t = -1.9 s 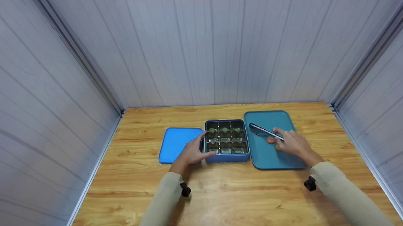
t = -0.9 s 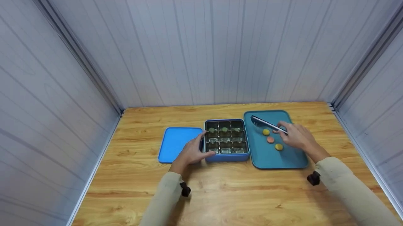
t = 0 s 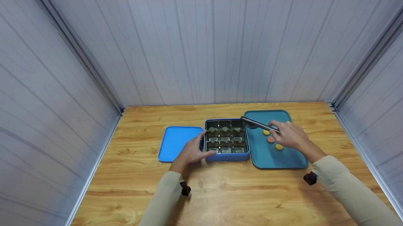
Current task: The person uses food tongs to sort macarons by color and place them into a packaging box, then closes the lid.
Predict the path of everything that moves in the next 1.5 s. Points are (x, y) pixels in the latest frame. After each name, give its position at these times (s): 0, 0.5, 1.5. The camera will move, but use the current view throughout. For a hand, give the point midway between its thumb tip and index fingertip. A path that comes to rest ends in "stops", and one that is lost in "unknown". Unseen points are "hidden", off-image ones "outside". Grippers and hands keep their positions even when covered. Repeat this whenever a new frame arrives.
metal food tongs: (260, 125) (253, 128) (250, 135)
right hand: (267, 128) (261, 131) (257, 138)

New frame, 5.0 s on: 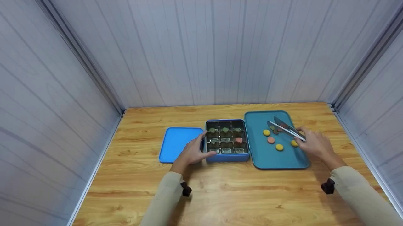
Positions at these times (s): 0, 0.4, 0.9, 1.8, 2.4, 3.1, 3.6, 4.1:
metal food tongs: (288, 129) (289, 132) (289, 131) (287, 126) (278, 125) (265, 125) (255, 127) (246, 129)
right hand: (293, 134) (293, 136) (294, 136) (293, 131) (284, 129) (271, 128) (260, 129) (252, 131)

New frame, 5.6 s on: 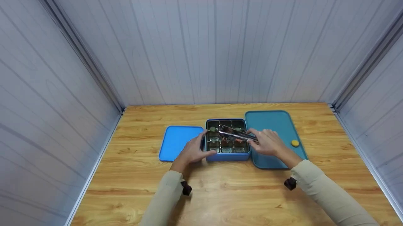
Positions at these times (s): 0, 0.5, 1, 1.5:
metal food tongs: (239, 134) (239, 133) (247, 130) (258, 126)
right hand: (245, 136) (245, 136) (253, 133) (263, 129)

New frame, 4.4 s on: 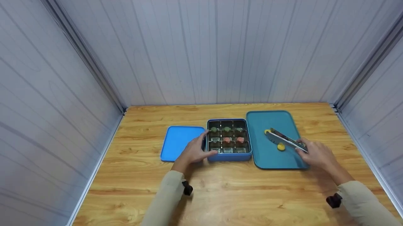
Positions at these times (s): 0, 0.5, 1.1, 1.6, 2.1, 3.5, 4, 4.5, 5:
metal food tongs: (288, 141) (288, 140) (290, 140) (292, 135) (286, 131) (257, 127) (248, 127) (239, 127) (231, 131)
right hand: (293, 145) (294, 145) (296, 145) (298, 142) (292, 137) (264, 131) (255, 130) (245, 130) (239, 132)

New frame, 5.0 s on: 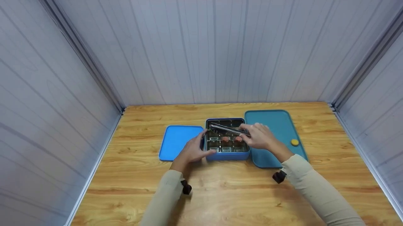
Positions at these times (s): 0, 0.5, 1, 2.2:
metal food tongs: (230, 130) (227, 133) (229, 131) (246, 128)
right hand: (237, 132) (234, 134) (235, 134) (252, 131)

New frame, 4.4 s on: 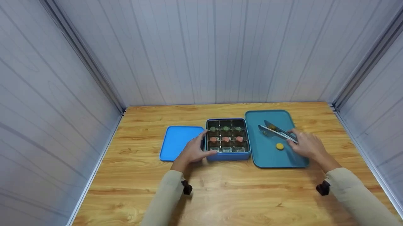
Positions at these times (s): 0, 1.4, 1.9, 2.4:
metal food tongs: (279, 132) (277, 129) (274, 130) (269, 133)
yellow macaron: (266, 132) (264, 128) (260, 128) (255, 132)
right hand: (286, 136) (283, 133) (281, 134) (276, 136)

